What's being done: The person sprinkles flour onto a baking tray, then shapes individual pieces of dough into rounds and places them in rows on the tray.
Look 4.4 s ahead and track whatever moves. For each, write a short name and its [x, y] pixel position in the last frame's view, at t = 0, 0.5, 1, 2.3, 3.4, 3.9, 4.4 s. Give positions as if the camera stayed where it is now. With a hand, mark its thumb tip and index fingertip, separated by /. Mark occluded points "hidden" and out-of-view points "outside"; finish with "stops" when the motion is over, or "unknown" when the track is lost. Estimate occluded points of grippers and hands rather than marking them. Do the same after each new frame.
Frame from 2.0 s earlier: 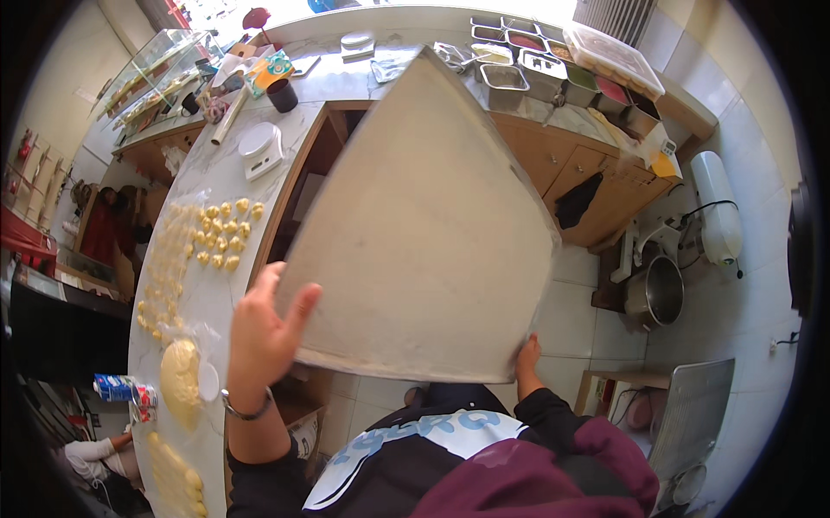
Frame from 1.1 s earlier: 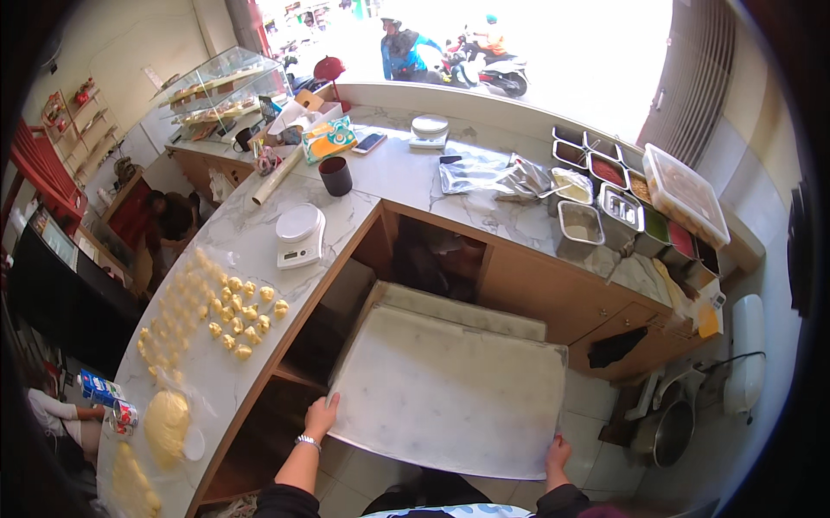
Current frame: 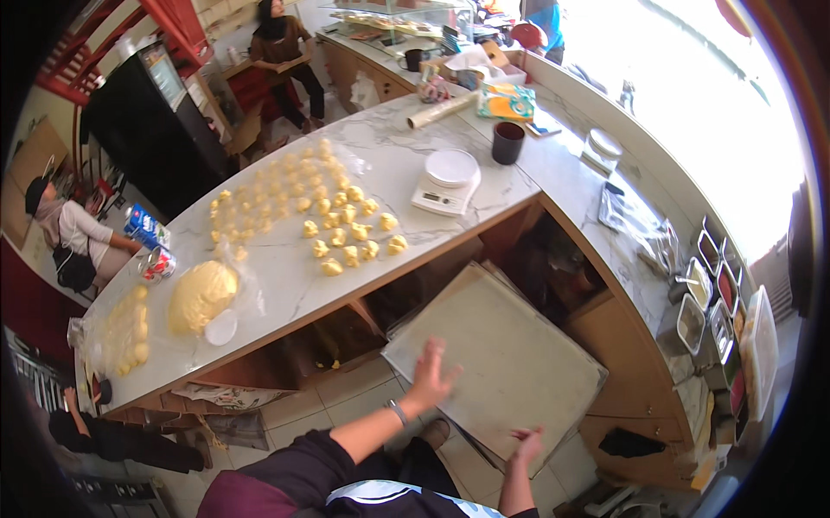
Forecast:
small yellow dough piece: [332, 267] [332, 267] [295, 281] [279, 303] hidden [318, 371] [411, 360]
left hand: [456, 373]/[438, 343] [291, 360]/[276, 337] [257, 310]/[258, 295] [230, 384]/[221, 356] [223, 376]/[208, 350] [218, 376]/[202, 349] [214, 375]/[198, 346]
right hand: [533, 426]/[517, 428] [335, 287]/[330, 272] [299, 280]/[298, 273] [285, 302]/[284, 296] [288, 290]/[286, 280] [317, 368]/[318, 352] [411, 361]/[417, 347]

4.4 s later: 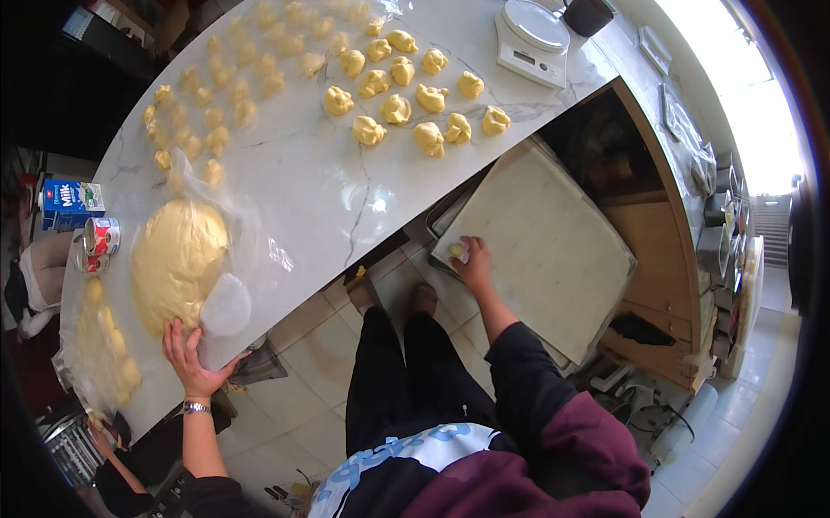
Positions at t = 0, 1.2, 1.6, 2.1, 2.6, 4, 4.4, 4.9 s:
small yellow dough piece: [429, 139] hidden hidden hidden [321, 200] [481, 229] [478, 219] [478, 219]
left hand: [232, 355]/[197, 331] [251, 349]/[218, 325] [249, 349]/[216, 326] [246, 351]/[213, 328] [242, 350]/[209, 328] [234, 357]/[197, 332] [233, 362]/[198, 340] [244, 353]/[212, 330]
right hand: [459, 252]/[465, 235] [310, 184]/[309, 180] [304, 202]/[302, 193] [337, 215]/[335, 207] [341, 215]/[325, 167] [474, 235]/[478, 221] [487, 205]/[497, 191] [351, 219]/[342, 213]

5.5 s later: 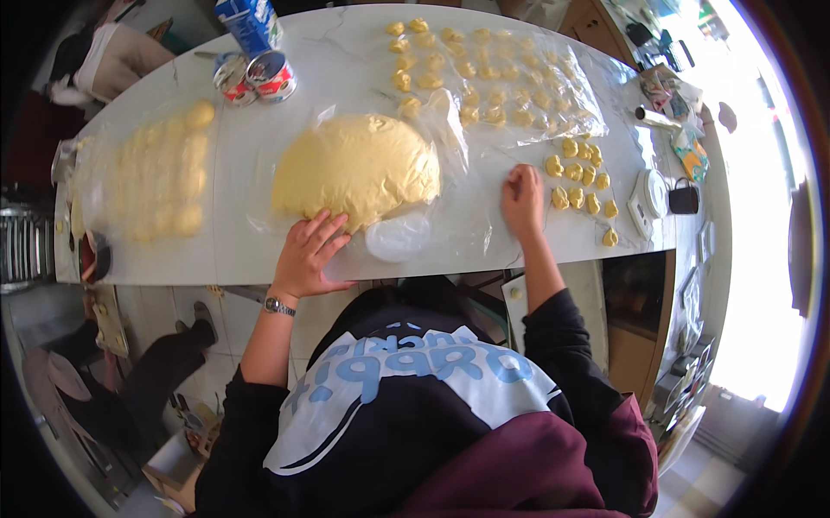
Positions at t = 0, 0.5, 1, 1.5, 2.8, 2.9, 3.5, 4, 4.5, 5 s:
small yellow dough piece: hidden hidden hidden [511, 221] [550, 302] [556, 298] [565, 272] stops
small yellow dough piece: [559, 198] [559, 198] [559, 198] [559, 198] [559, 198] [559, 198] [559, 198] [559, 198] [500, 234] hidden
left hand: [353, 280]/[346, 240] [351, 277]/[343, 238] [347, 276]/[341, 237] [343, 276]/[337, 239] [327, 326]/[319, 305] [319, 331]/[311, 310] [331, 338]/[331, 330] [352, 299]/[374, 277] [306, 347]/[320, 363] [339, 365]/[335, 369]
right hand: [504, 190]/[510, 186] [489, 200]/[493, 197] [501, 218]/[507, 216] [505, 230]/[515, 203] [540, 302]/[540, 291] [544, 296]/[548, 290] [555, 288]/[556, 288] [557, 215]/[556, 199] [508, 225]/[508, 214] [506, 190]/[509, 182]

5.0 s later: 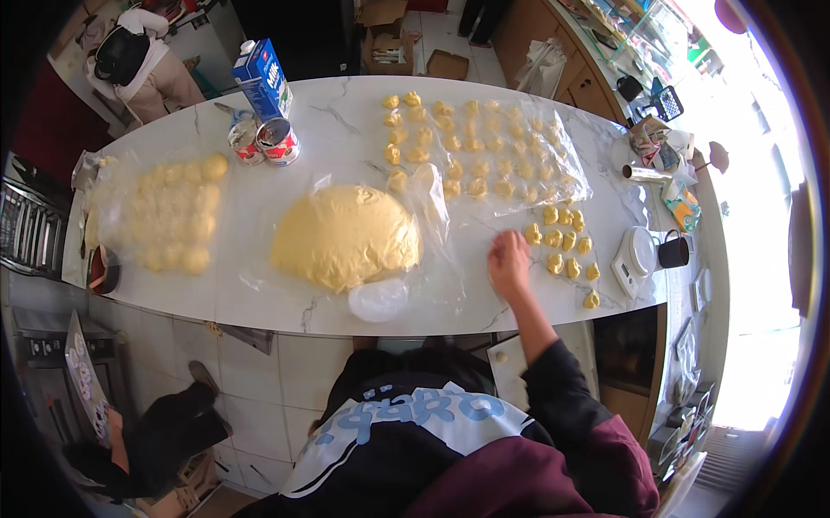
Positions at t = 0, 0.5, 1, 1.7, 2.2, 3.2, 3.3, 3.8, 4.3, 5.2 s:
small yellow dough piece: hidden hidden hidden [496, 287] [564, 332] hidden hidden hidden hidden hidden
small yellow dough piece: [591, 299] [591, 299] [591, 299] [591, 299] [591, 299] [501, 297] [499, 284] hidden hidden hidden
left hand: [325, 416]/[321, 420] [316, 400]/[313, 400] [316, 397]/[315, 397] [314, 378]/[312, 379] [340, 389]/[339, 385] [320, 385]/[317, 383] [320, 386]/[317, 385] [320, 384]/[318, 385] [321, 389]/[317, 388] [318, 398]/[316, 395]
right hand: [488, 258]/[491, 250] [467, 254]/[473, 246] [473, 280]/[476, 273] [481, 305]/[497, 277] [559, 329]/[569, 330] [492, 296]/[493, 290] [490, 271]/[493, 265] [482, 252]/[486, 247] [463, 275]/[470, 270] [481, 287]/[485, 282]

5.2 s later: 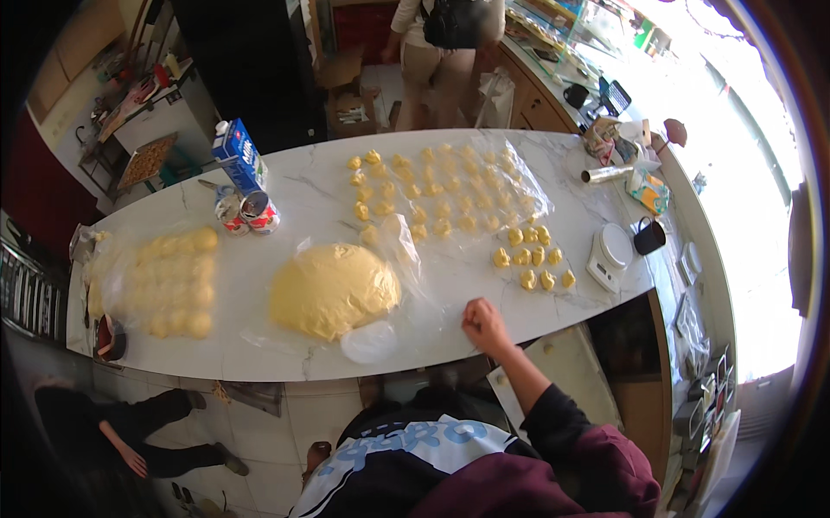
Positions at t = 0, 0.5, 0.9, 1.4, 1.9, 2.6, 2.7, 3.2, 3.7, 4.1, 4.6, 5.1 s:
small yellow dough piece: hidden [463, 313] [477, 327] [467, 320] [518, 396] hidden hidden hidden [511, 400] stops
small yellow dough piece: [547, 280] [547, 280] [547, 280] [547, 280] [547, 280] [547, 280] [550, 277] hidden hidden hidden hidden [468, 309]
left hand: [332, 448]/[330, 446] [323, 448]/[325, 449] [303, 421]/[303, 418] [342, 382]/[350, 355] [331, 376]/[338, 352] [339, 374]/[343, 353] [339, 376]/[343, 355] [352, 382]/[354, 358] [356, 380]/[357, 356] [356, 380]/[356, 356] [356, 379]/[355, 355] [353, 378]/[349, 355]
right hand: [464, 317]/[467, 311] [462, 325]/[471, 296] [464, 329]/[465, 319] [460, 330]/[471, 302] [510, 400]/[516, 392] [543, 288]/[544, 277] [544, 277]/[545, 265] [438, 322]/[441, 316] [464, 321]/[467, 317] [467, 320]/[473, 317] [475, 297]/[479, 293] [464, 315]/[477, 289]

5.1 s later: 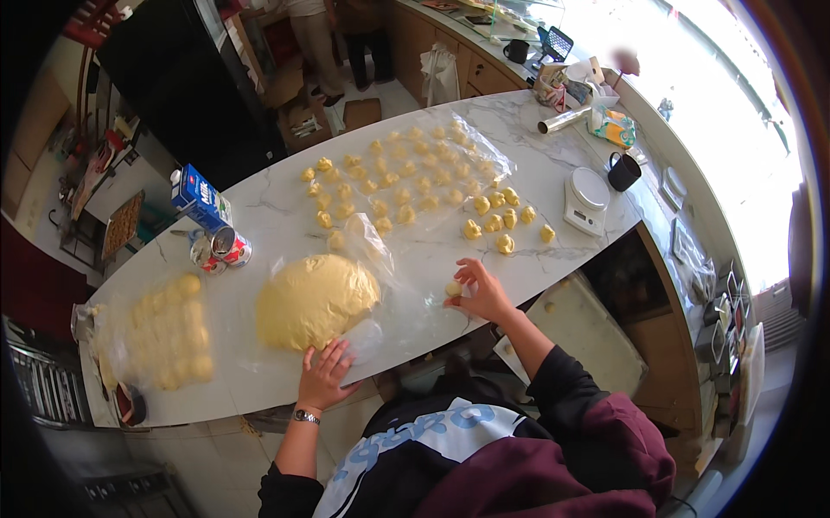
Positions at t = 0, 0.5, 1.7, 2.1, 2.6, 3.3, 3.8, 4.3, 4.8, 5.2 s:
small yellow dough piece: [453, 289] hidden [553, 341] hidden hidden hidden hidden hidden hidden hidden
small yellow dough piece: [547, 233] [547, 233] [547, 233] [547, 233] hidden hidden hidden [451, 285] [469, 275] [453, 290]
left hand: [360, 382]/[349, 361] [358, 384]/[349, 363] [328, 387]/[323, 362] [342, 382]/[335, 358] [356, 386]/[343, 363] [360, 382]/[344, 363] [357, 385]/[341, 366] [356, 384]/[340, 365] stops
right hand: [451, 296]/[458, 267] [450, 273]/[450, 265] [548, 336]/[558, 331] [541, 230]/[538, 221] [436, 306]/[435, 299] [435, 285]/[436, 279] [452, 296]/[454, 291] [454, 296]/[450, 268] [457, 282]/[456, 275] [452, 302]/[449, 279]

